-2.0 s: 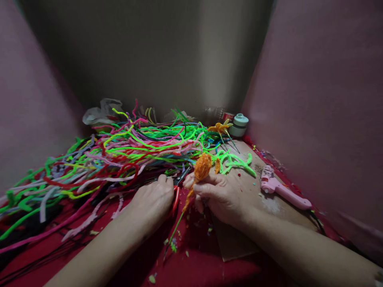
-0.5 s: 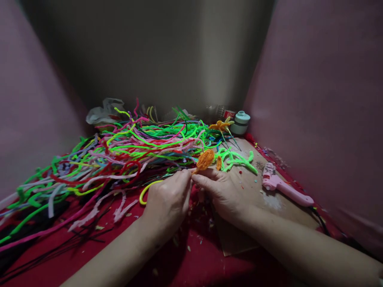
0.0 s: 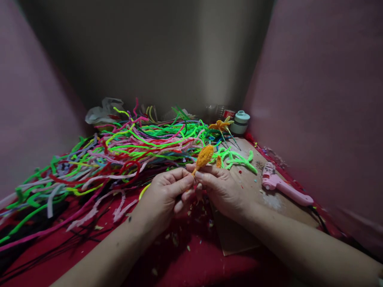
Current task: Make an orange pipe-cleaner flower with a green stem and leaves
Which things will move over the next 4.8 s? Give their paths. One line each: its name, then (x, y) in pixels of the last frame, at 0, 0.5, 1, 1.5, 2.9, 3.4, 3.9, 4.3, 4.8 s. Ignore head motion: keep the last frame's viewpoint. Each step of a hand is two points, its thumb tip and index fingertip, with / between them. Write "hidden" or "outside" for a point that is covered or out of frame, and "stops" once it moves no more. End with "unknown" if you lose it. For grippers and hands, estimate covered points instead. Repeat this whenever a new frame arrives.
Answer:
orange pipe-cleaner flower with green stem: (202, 161) (202, 161) (202, 162) (202, 162) (204, 160) (204, 160) (204, 158) (205, 160) (212, 156)
left hand: (196, 176)/(194, 187) (198, 179)/(198, 189) (196, 182)/(195, 194) (198, 179)/(198, 194) (196, 179)/(199, 189) (193, 183)/(195, 181) (198, 177)/(194, 188) (197, 178)/(199, 185) (207, 178)/(205, 182)
right hand: (196, 175)/(186, 170) (196, 175)/(190, 172) (195, 176)/(190, 173) (196, 177)/(187, 173) (196, 176)/(188, 172) (196, 173)/(192, 170) (197, 172)/(188, 169) (195, 175)/(187, 173) (201, 166)/(197, 171)

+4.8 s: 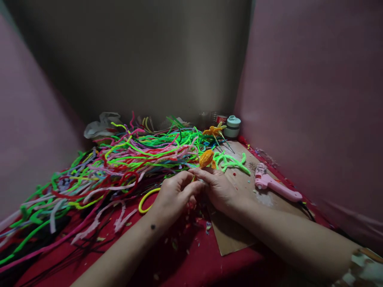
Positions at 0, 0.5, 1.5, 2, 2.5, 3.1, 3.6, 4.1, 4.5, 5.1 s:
orange pipe-cleaner flower with green stem: (204, 162) (207, 151) (197, 165) (195, 165) (195, 166) (198, 164) (196, 162) (196, 161) (197, 161) (199, 164)
left hand: (200, 182)/(199, 187) (204, 165)/(200, 173) (191, 179)/(195, 181) (189, 181)/(193, 184) (189, 182)/(191, 189) (193, 186)/(193, 189) (188, 181)/(188, 192) (190, 179)/(189, 189) (189, 181)/(191, 188) (190, 185)/(194, 193)
right hand: (195, 172)/(191, 177) (200, 162)/(192, 169) (190, 180)/(184, 181) (189, 183)/(183, 178) (190, 185)/(186, 180) (191, 178)/(188, 177) (191, 182)/(185, 175) (192, 179)/(185, 174) (192, 179)/(184, 174) (192, 181)/(188, 181)

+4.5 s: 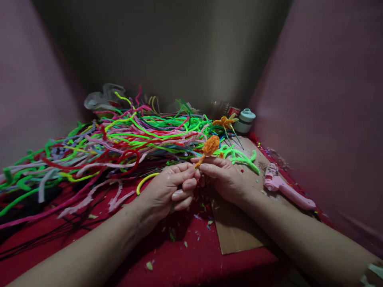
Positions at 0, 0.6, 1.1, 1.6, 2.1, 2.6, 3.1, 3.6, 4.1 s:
orange pipe-cleaner flower with green stem: (209, 149) (212, 153) (211, 153) (208, 153) (197, 170) (196, 171) (198, 178) (203, 176) (207, 170)
scissors with yellow and red handles: (147, 179) (147, 179) (147, 179) (147, 179) (147, 179) (147, 179) (147, 179) (168, 181) (152, 169)
left hand: (197, 169)/(199, 177) (198, 173)/(202, 183) (199, 174)/(204, 183) (198, 167)/(197, 183) (192, 166)/(192, 166) (192, 167)/(192, 172) (182, 171)/(175, 175) (163, 181)/(164, 175) (150, 177)/(157, 165)
right hand: (200, 168)/(191, 161) (202, 170)/(196, 169) (200, 169)/(197, 172) (199, 169)/(198, 173) (191, 191)/(192, 196) (192, 192)/(196, 199) (204, 192)/(204, 198) (217, 191)/(216, 199) (220, 182)/(217, 191)

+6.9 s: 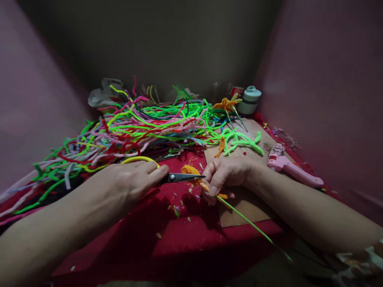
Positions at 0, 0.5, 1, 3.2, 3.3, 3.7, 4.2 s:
orange pipe-cleaner flower with green stem: (200, 183) (196, 178) (200, 179) (203, 189) (203, 190) (202, 187) (200, 164)
scissors with yellow and red handles: hidden (155, 164) (160, 172) (161, 178) (161, 179) (160, 181) hidden
right hand: (212, 195)/(210, 198) (211, 191)/(210, 195) (213, 191)/(214, 197) (223, 208)/(220, 209) (222, 209)/(220, 210) (222, 206)/(220, 208) (215, 181)/(215, 188)

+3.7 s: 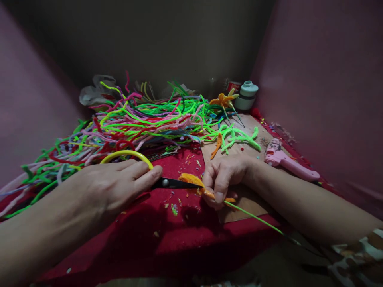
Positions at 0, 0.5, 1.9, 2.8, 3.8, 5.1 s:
orange pipe-cleaner flower with green stem: (199, 184) (197, 161) (207, 122) (208, 124) (202, 122) (205, 124)
scissors with yellow and red handles: (156, 180) hidden (147, 164) stops
right hand: (219, 203)/(218, 204) (211, 178)/(212, 185) (198, 139)/(195, 145) (200, 144)/(195, 140) (198, 144)/(191, 139) (195, 143)/(192, 144)

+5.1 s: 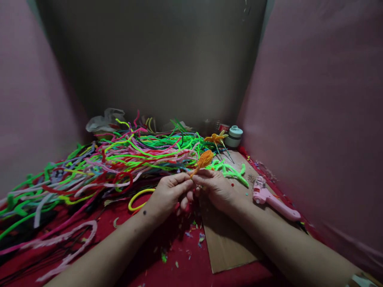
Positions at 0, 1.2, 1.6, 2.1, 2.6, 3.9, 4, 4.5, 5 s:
orange pipe-cleaner flower with green stem: (202, 163) (201, 160) (199, 172) (194, 201) (205, 163) (208, 164) (207, 162) stops
left hand: (196, 182)/(194, 191) (195, 180)/(194, 191) (186, 195)/(190, 203) (182, 217)/(181, 227) (197, 187)/(199, 194) (196, 187)/(200, 187) (195, 185)/(199, 188) (195, 180)/(194, 189) (195, 185)/(197, 193)
right hand: (193, 180)/(190, 179) (194, 179)/(188, 177) (190, 193)/(185, 197) (191, 215)/(180, 221) unknown

